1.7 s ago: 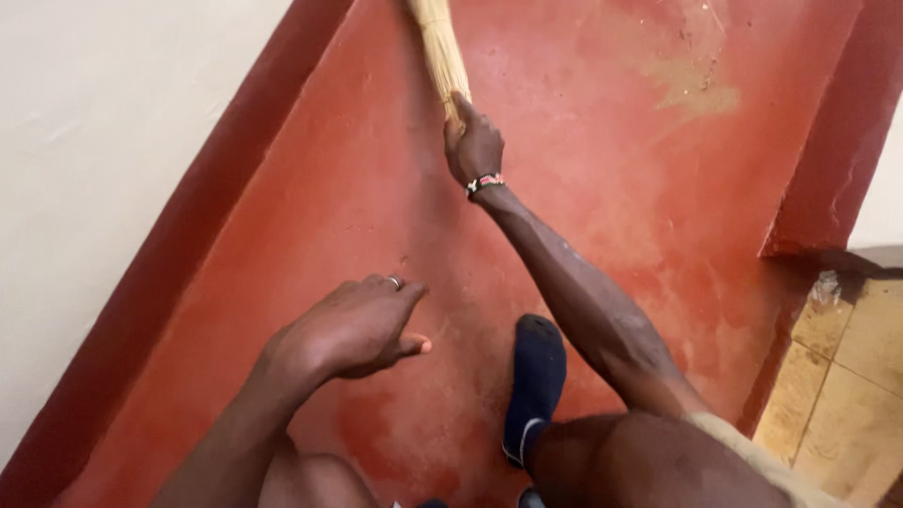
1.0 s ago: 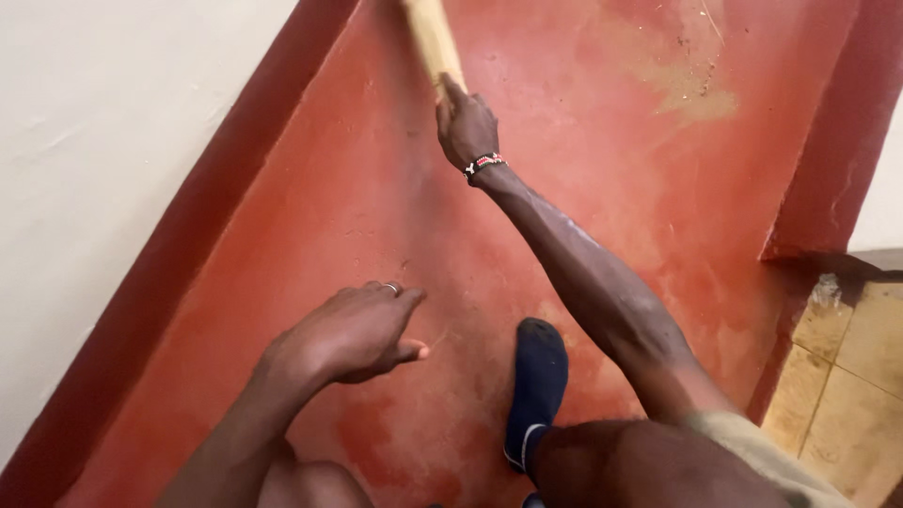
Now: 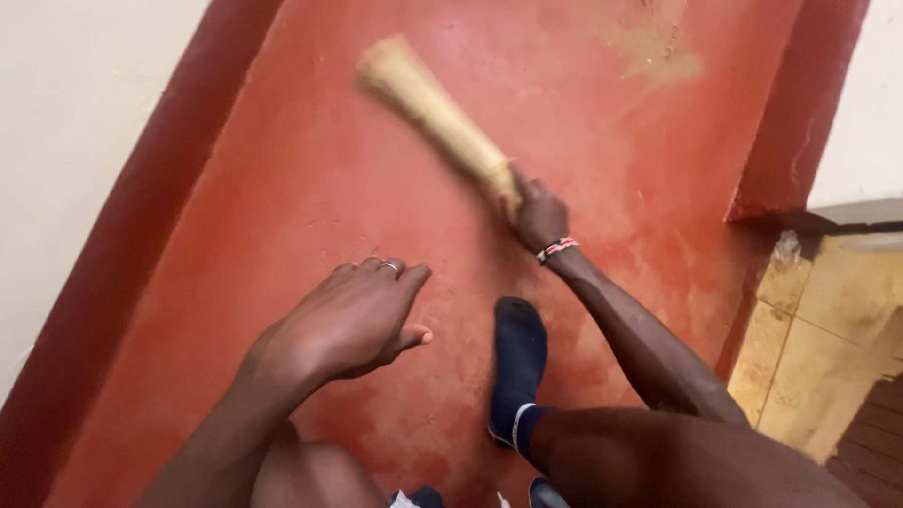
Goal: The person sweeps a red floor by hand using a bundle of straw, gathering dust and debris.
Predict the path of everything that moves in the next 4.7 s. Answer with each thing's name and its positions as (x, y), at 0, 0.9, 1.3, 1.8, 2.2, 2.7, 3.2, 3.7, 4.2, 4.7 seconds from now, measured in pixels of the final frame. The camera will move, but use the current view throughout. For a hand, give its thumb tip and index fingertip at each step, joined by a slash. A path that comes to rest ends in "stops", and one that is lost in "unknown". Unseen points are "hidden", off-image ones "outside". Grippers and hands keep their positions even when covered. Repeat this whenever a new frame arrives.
straw hand broom: (442, 121) (364, 259) (364, 165) (358, 131) (372, 108) (379, 112) (360, 117) (421, 72) (367, 79) (441, 50)
left hand: (424, 339)/(416, 287) (420, 392)/(421, 341) (429, 391)/(419, 339) (452, 373)/(440, 323) (465, 367)/(447, 320) (457, 363)/(433, 319) (453, 354)/(433, 311) (444, 358)/(422, 309) (437, 358)/(426, 300) (438, 356)/(429, 287)
right hand: (503, 195)/(514, 159) (458, 293)/(475, 267) (447, 251)/(456, 206) (432, 185)/(428, 151) (433, 180)/(436, 137) (426, 204)/(429, 159) (424, 182)/(423, 144) (446, 162)/(453, 119) (425, 156)/(424, 115) (443, 136)/(465, 98)

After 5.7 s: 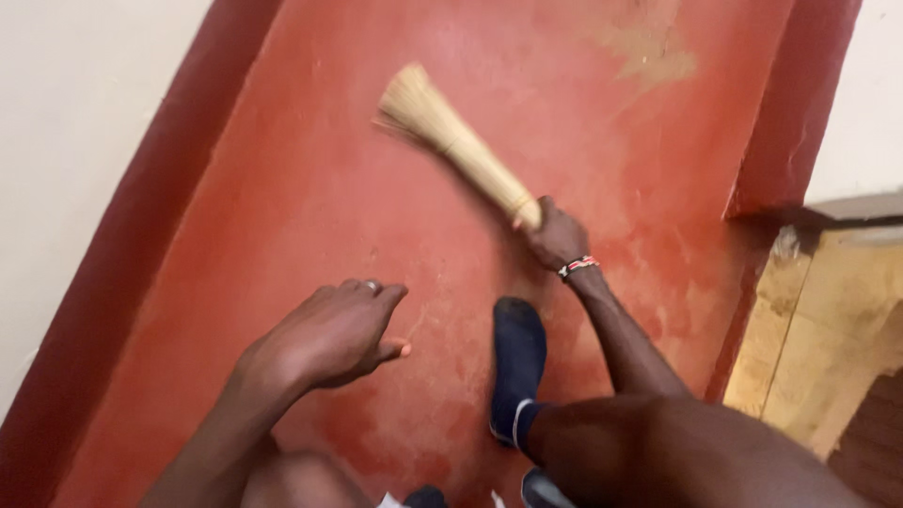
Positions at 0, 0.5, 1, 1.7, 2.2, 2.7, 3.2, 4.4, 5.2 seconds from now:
straw hand broom: (466, 151) (476, 195) (509, 188) (552, 127) (505, 158) (540, 155) (538, 138) (520, 119) (443, 220)
left hand: (405, 351)/(390, 306) (408, 378)/(410, 325) (390, 376)/(399, 322) (384, 383)/(387, 326) (379, 384)/(384, 323) (378, 388)/(370, 342) (371, 392)/(364, 333) (379, 387)/(371, 337) (385, 366)/(385, 314)
right hand: (517, 220)/(540, 207) (539, 247)/(565, 237) (560, 242)/(586, 243) (583, 206)/(605, 208) (562, 216)/(590, 217) (586, 214)/(611, 219) (580, 196)/(604, 199) (531, 213)/(567, 188) (515, 275)/(527, 245)

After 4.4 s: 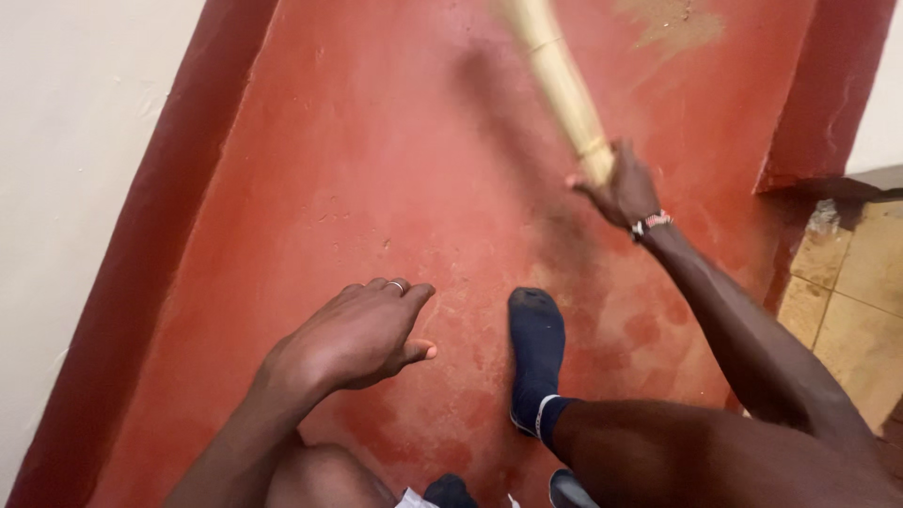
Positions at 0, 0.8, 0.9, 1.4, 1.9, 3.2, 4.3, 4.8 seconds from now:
straw hand broom: (560, 82) (478, 191) (499, 174) (550, 103) (610, 69) (570, 66) (518, 35) (517, 38)
left hand: (430, 353)/(418, 305) (435, 332)/(432, 282) (439, 334)/(433, 284) (448, 333)/(438, 287) (449, 330)/(433, 289) (450, 336)/(446, 279) (475, 335)/(456, 287) (478, 334)/(457, 292)
right hand: (570, 181)/(608, 154) (553, 245)/(564, 215) (557, 223)/(584, 202) (582, 164)/(614, 156) (633, 134)/(671, 138) (589, 137)/(626, 136) (523, 137)/(547, 96) (530, 126)/(551, 87)

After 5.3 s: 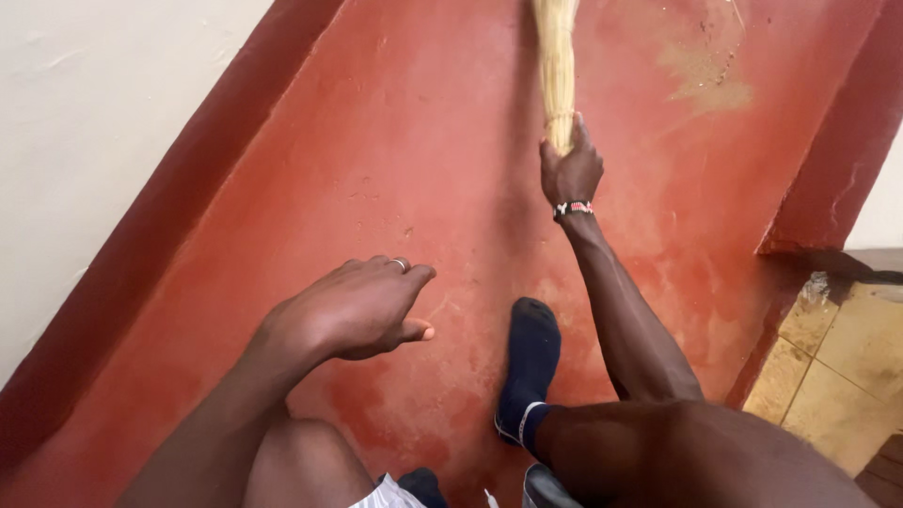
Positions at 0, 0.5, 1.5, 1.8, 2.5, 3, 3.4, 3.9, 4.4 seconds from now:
straw hand broom: (556, 59) (545, 73) (446, 119) (373, 165) (424, 79) (390, 106) (400, 93) (520, 62) (536, 67)
left hand: (425, 336)/(412, 294) (427, 333)/(412, 290) (440, 340)/(429, 291) (435, 327)/(420, 285) (428, 328)/(414, 281) (434, 323)/(423, 269) (436, 324)/(419, 281) (426, 341)/(407, 297) (413, 356)/(403, 304)
right hand: (543, 142)/(572, 116) (539, 158)/(566, 129) (478, 204)/(497, 176) (447, 210)/(456, 181) (464, 148)/(485, 135) (453, 149)/(469, 135) (452, 151)/(468, 131) (535, 135)/(550, 121) (558, 121)/(559, 119)

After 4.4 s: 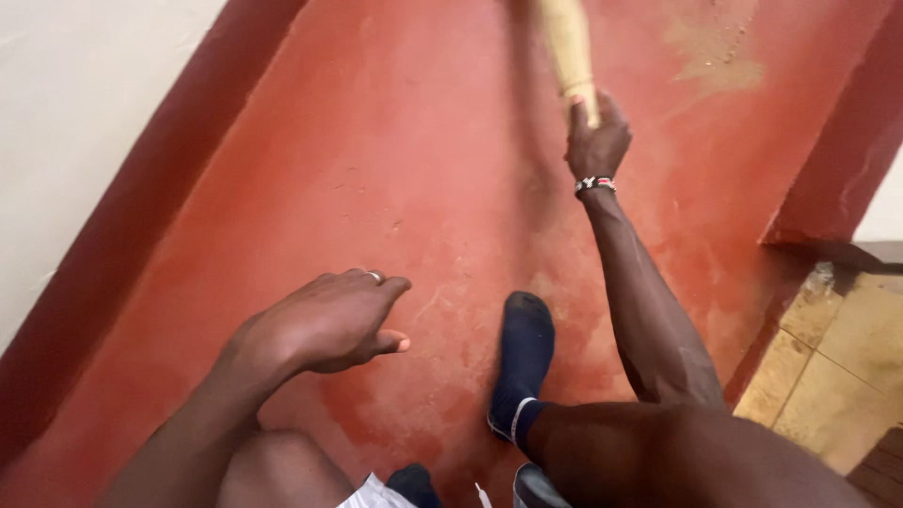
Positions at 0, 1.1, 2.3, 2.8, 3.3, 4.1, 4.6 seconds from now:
straw hand broom: (569, 40) (579, 79) (478, 107) (587, 116) (613, 133) (629, 164) (677, 203)
left hand: (403, 347)/(399, 291) (387, 299)/(397, 235) (391, 303)/(393, 244) (337, 305)/(338, 245) (314, 283)/(313, 226) (346, 264)/(344, 207) (352, 276)/(349, 218)
right hand: (585, 103)/(587, 100) (576, 136)/(596, 139) (501, 211)/(534, 190) (572, 175)/(603, 176) (607, 195)/(634, 201) (575, 204)/(600, 192) (634, 205)/(650, 205)

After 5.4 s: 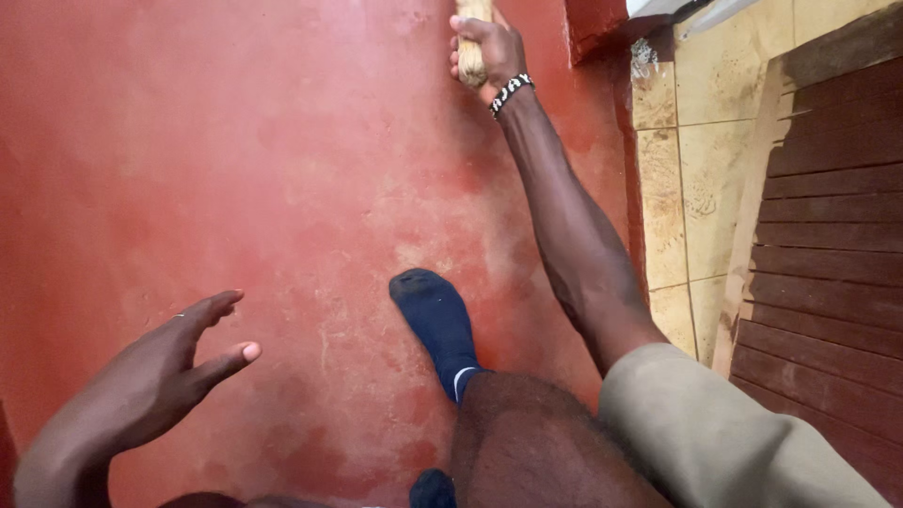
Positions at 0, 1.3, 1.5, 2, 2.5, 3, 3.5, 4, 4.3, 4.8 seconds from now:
straw hand broom: (474, 17) (444, 61) (440, 62) (491, 54) (483, 56) (430, 76) (450, 54) (480, 59) (449, 84) (472, 107)
left hand: (256, 346)/(227, 296) (268, 356)/(236, 300) (260, 355)/(234, 303) (265, 356)/(231, 308) (260, 361)/(226, 314) (254, 356)/(217, 308) (246, 363)/(218, 310) (249, 370)/(220, 317) (256, 364)/(221, 315) (258, 360)/(224, 309)
right hand: (456, 22)/(461, 12) (412, 115)/(426, 101) (416, 106)/(427, 95) (449, 87)/(463, 77) (439, 92)/(460, 87) (390, 135)/(410, 125) (432, 94)/(436, 88) (442, 98)/(457, 90) (423, 134)/(433, 127) (401, 147)/(405, 157)

